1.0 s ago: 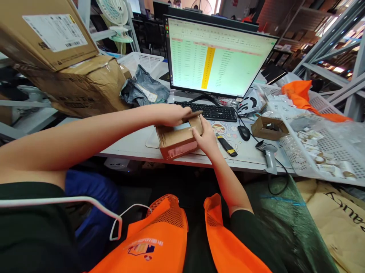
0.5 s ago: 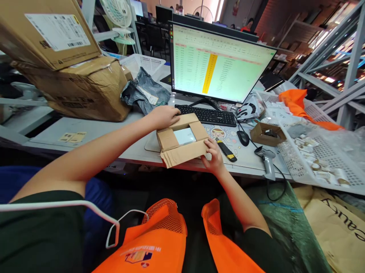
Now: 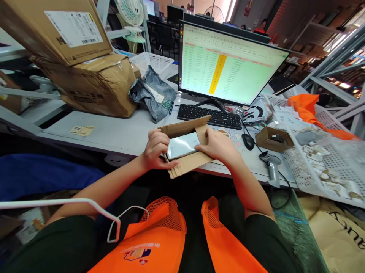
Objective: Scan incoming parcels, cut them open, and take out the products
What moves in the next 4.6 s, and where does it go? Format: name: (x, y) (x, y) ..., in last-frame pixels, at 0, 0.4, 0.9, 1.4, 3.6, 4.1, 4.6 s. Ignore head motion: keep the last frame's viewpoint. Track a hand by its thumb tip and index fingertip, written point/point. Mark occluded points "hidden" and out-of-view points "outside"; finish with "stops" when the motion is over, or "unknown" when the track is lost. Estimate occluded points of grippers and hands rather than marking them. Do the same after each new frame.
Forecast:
small brown carton with red tape: (185, 147) (195, 148) (191, 146) (214, 155) hidden hidden hidden
white and pale blue beauty product box: (183, 145) (191, 146) (193, 146) (136, 87) hidden (181, 142) (150, 147)
left hand: (179, 160)/(163, 152) (168, 154)/(171, 146) (174, 147)/(190, 134) (115, 108)/(132, 106) unknown
right hand: (198, 146)/(206, 138) (229, 148)/(221, 142) (211, 160)/(213, 145) (220, 172)/(224, 159) unknown

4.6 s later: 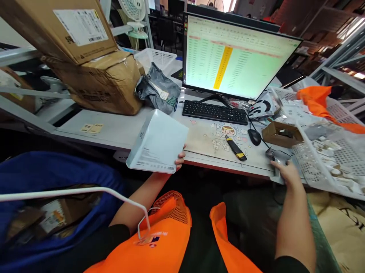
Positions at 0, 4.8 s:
left hand: (173, 143)/(184, 144) (59, 210)/(66, 208)
right hand: (269, 161)/(277, 162) (219, 206)/(221, 205)

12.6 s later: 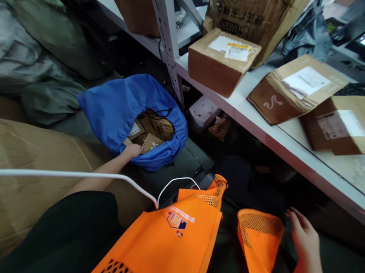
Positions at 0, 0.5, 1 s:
cardboard box with white swan logo: (149, 142) (155, 110) (250, 18)
left hand: (150, 147)/(142, 150) (124, 119)/(125, 117) (185, 97)/(163, 41)
right hand: (290, 213)/(290, 209) (247, 187)/(242, 176) (283, 110)/(334, 48)

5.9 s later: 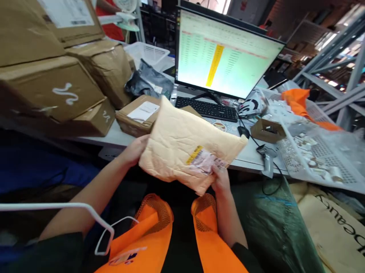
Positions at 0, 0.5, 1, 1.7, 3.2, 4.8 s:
grey barcode scanner: (267, 158) (267, 158) (267, 158) (267, 158) (267, 158) (257, 159)
flat cardboard box with small white label: (190, 111) (189, 124) (188, 124) (187, 125) (130, 97) (130, 97)
tan padded mailer: (188, 148) (249, 172) (231, 126) (205, 109) (207, 151) (195, 140)
left hand: (158, 143)/(158, 143) (186, 127)/(170, 111) unknown
right hand: (213, 166)/(212, 156) (260, 194)/(255, 186) (239, 147)/(233, 141) (221, 115)/(215, 112) (220, 161)/(216, 156) (247, 160)/(248, 160)

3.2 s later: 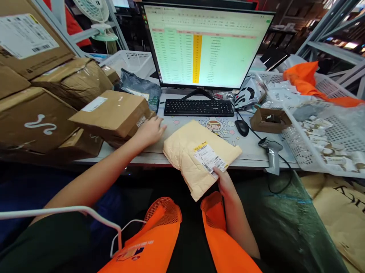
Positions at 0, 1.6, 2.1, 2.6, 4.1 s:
grey barcode scanner: (272, 153) (254, 157) (273, 149) stops
black and yellow utility knife: (223, 145) (223, 145) (223, 145) (223, 145) (224, 127)
tan padded mailer: (198, 155) (185, 145) (185, 148) (185, 148) (190, 137)
left hand: (166, 127)/(164, 122) (160, 133)/(158, 136) (159, 139)/(160, 141) (160, 140)/(160, 141) (175, 122)/(168, 127)
right hand: (213, 165)/(210, 158) (243, 160)/(245, 158) (242, 130)/(243, 129) (213, 112)/(215, 109) (234, 135)/(232, 120)

